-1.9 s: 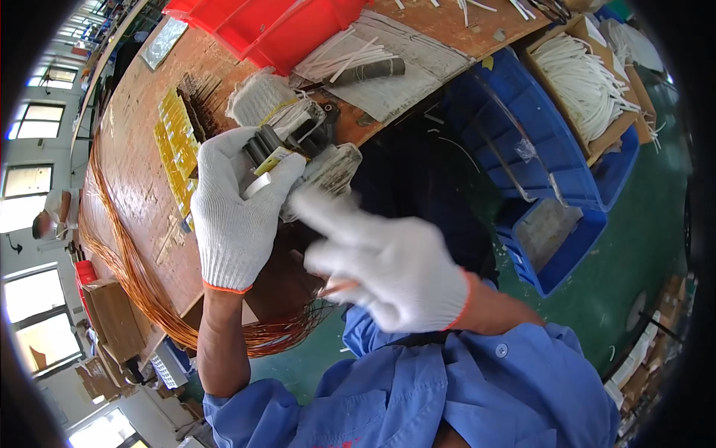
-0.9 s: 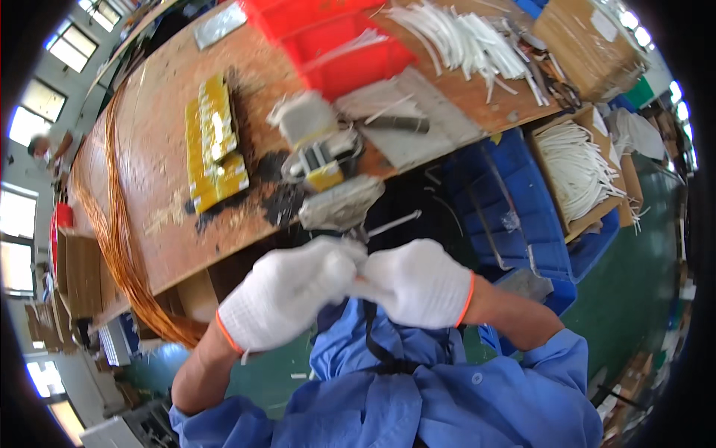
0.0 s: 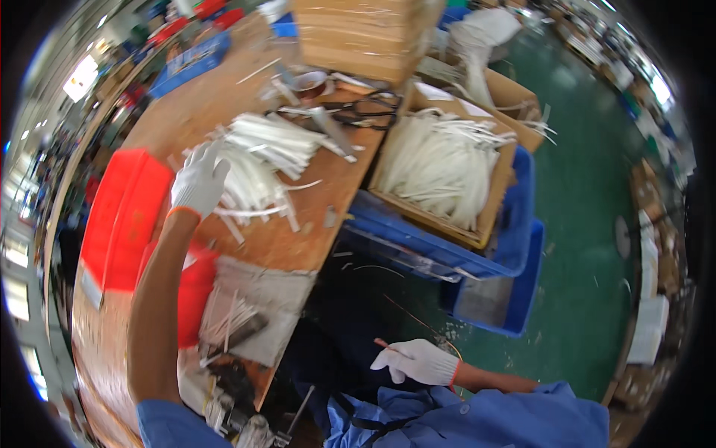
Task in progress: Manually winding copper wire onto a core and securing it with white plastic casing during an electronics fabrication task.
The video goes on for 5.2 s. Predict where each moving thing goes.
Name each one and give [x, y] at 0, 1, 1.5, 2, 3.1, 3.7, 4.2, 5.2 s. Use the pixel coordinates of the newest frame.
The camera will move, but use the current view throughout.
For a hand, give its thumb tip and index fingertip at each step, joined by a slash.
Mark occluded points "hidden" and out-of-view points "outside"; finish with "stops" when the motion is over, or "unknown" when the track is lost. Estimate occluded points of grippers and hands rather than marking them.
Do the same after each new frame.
copper wire length: [389, 347] [463, 293] [490, 268] [495, 259] [483, 255] hidden hidden hidden
bundle of long white sleeves: hidden [500, 94] [471, 121] [464, 120] [471, 89] [480, 12] [319, 157] [159, 407]
left hand: [223, 165]/[214, 141] [493, 98]/[491, 78] [497, 123]/[478, 104] [457, 139]/[477, 119] [473, 93]/[469, 94] [441, 7]/outside unknown
right hand: [383, 357]/[378, 368] [490, 253]/[496, 242] [481, 266]/[485, 249] [487, 255]/[488, 244] [481, 253]/[485, 246] [492, 242]/[490, 236] [498, 216]/[496, 210] [387, 404]/[387, 396]

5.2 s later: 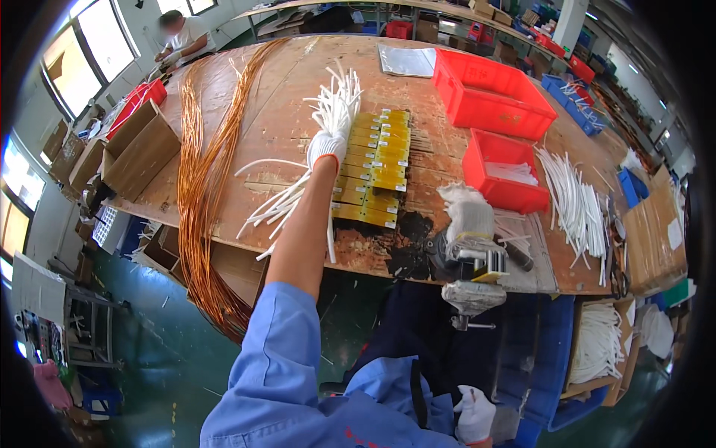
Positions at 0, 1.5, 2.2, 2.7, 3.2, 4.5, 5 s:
copper wire length: hidden [495, 346] [482, 345] [473, 345] [485, 318] [481, 349] [475, 355]
bundle of long white sleeves: [322, 151] [302, 192] [321, 161] [321, 178] stops
long white sleeve: hidden [366, 275] [295, 280] [275, 237] [298, 381] [322, 406] [417, 371]
left hand: [340, 127]/[330, 136] [375, 349]/[400, 334] [337, 166]/[320, 171] [328, 141]/[314, 148] [445, 312]/[426, 328] [462, 338]/[456, 348] [449, 362]/[463, 344]
right hand: [467, 393]/[462, 389] [483, 349]/[462, 350] [473, 348]/[455, 350] [464, 345]/[448, 351] [490, 329]/[472, 320] [481, 358]/[482, 348] [483, 357]/[472, 359]

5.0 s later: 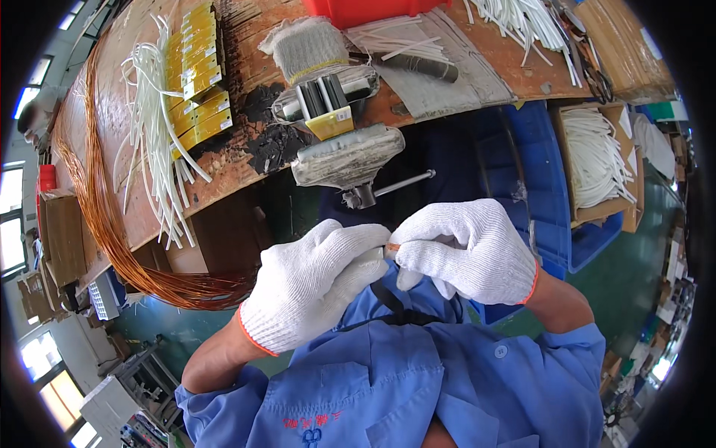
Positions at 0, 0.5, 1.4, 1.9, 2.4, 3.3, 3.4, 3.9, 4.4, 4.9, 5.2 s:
copper wire length: [393, 248] [384, 261] [377, 270] [375, 274] [378, 284] [377, 280] [376, 280] [376, 275] [376, 277] [385, 278] [385, 258]
long white sleeve: [378, 253] [367, 265] [357, 277] [356, 279] [362, 279] [372, 280] [372, 280] [372, 278] [264, 269] [289, 288] [298, 293]
left hand: [365, 265]/[373, 233] [361, 270]/[370, 248] [357, 280]/[366, 253] [350, 286]/[358, 262] [354, 287]/[371, 267] [362, 286]/[364, 270] [363, 288]/[365, 271] [365, 287]/[367, 265] [358, 284]/[362, 269] [353, 289]/[358, 279] [354, 275]/[355, 266]
right hand: [405, 249]/[393, 253] [396, 260]/[385, 269] [388, 273]/[382, 282] [390, 282]/[376, 283] [396, 284]/[390, 296] [383, 292]/[383, 275] [383, 293]/[382, 277] [386, 285]/[383, 277] [382, 290]/[372, 257] [402, 284]/[400, 283] [398, 272]/[395, 258]

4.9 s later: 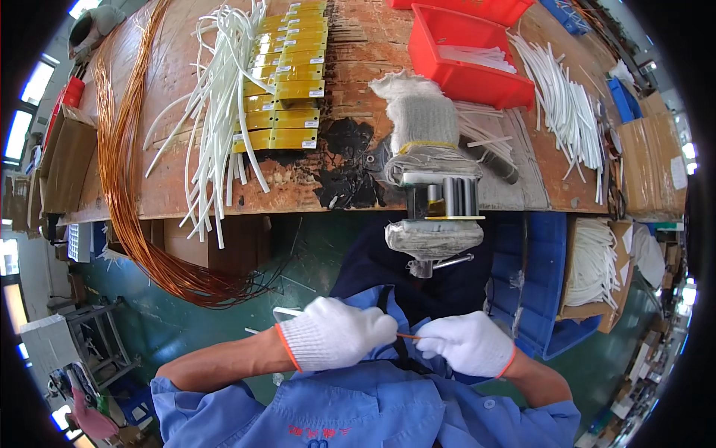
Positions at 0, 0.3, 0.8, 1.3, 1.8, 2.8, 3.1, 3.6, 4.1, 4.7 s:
copper wire length: [408, 336] [408, 318] [415, 308] hidden hidden [420, 293] hidden hidden hidden hidden
long white sleeve: [289, 312] [289, 311] [313, 292] [328, 291] [330, 293] [324, 289] [319, 287] [321, 290] stops
left hand: [376, 339]/[382, 331] [376, 325]/[378, 317] [392, 308]/[388, 303] [402, 304]/[397, 301] [407, 300]/[399, 298] [405, 297]/[396, 294] [404, 298]/[398, 295] [403, 300]/[403, 294] stops
right hand: [423, 344]/[419, 343] [417, 332]/[417, 320] [422, 321]/[423, 314] [417, 300]/[417, 299] [419, 292]/[417, 292] [414, 293]/[412, 293] [414, 293]/[410, 293] [415, 291]/[411, 292] stops

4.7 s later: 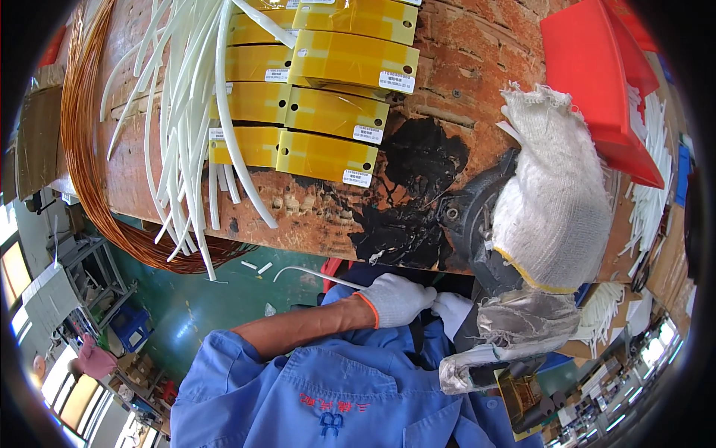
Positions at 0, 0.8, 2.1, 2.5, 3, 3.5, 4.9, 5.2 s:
copper wire length: hidden hidden [429, 393] [441, 373] [428, 330] hidden [432, 329] [435, 328]
long white sleeve: [333, 279] [335, 284] [300, 378] [336, 324] [351, 287] [344, 278] [352, 291] [351, 283]
left hand: [417, 305]/[420, 298] [417, 302]/[417, 296] [405, 395]/[405, 388] [418, 372]/[417, 363] [416, 325]/[416, 315] [418, 319]/[415, 308] [417, 328]/[411, 321] [416, 324]/[414, 319]
right hand: [436, 303]/[430, 299] [435, 300]/[428, 297] [432, 397]/[435, 392] [447, 381]/[447, 374] [434, 341]/[434, 337] [427, 334]/[427, 332] [441, 335]/[437, 326] [442, 338]/[438, 328]

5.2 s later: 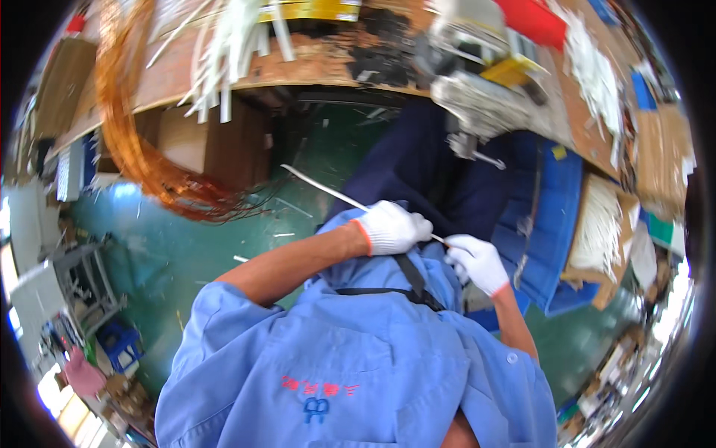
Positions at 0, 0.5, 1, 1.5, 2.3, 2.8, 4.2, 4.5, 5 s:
copper wire length: [441, 240] [442, 229] [462, 238] [457, 234] [486, 229] [504, 46] outside [541, 6] [508, 75]
long white sleeve: [347, 199] [352, 199] [361, 159] [341, 201] [313, 197] [468, 53] hidden [424, 208] [466, 153]
left hand: [420, 236]/[417, 233] [418, 225]/[414, 220] [426, 227]/[430, 220] [427, 232]/[432, 228] [426, 223]/[444, 217] [458, 64]/[458, 45] [477, 114]/[474, 75] [476, 101]/[477, 67] [485, 126]/[468, 63]
right hand: [451, 251]/[444, 245] [455, 238]/[449, 235] [470, 243]/[464, 243] [467, 245]/[458, 237] [490, 238]/[494, 220] [529, 55]/[522, 46] [576, 16]/[573, 14] unknown

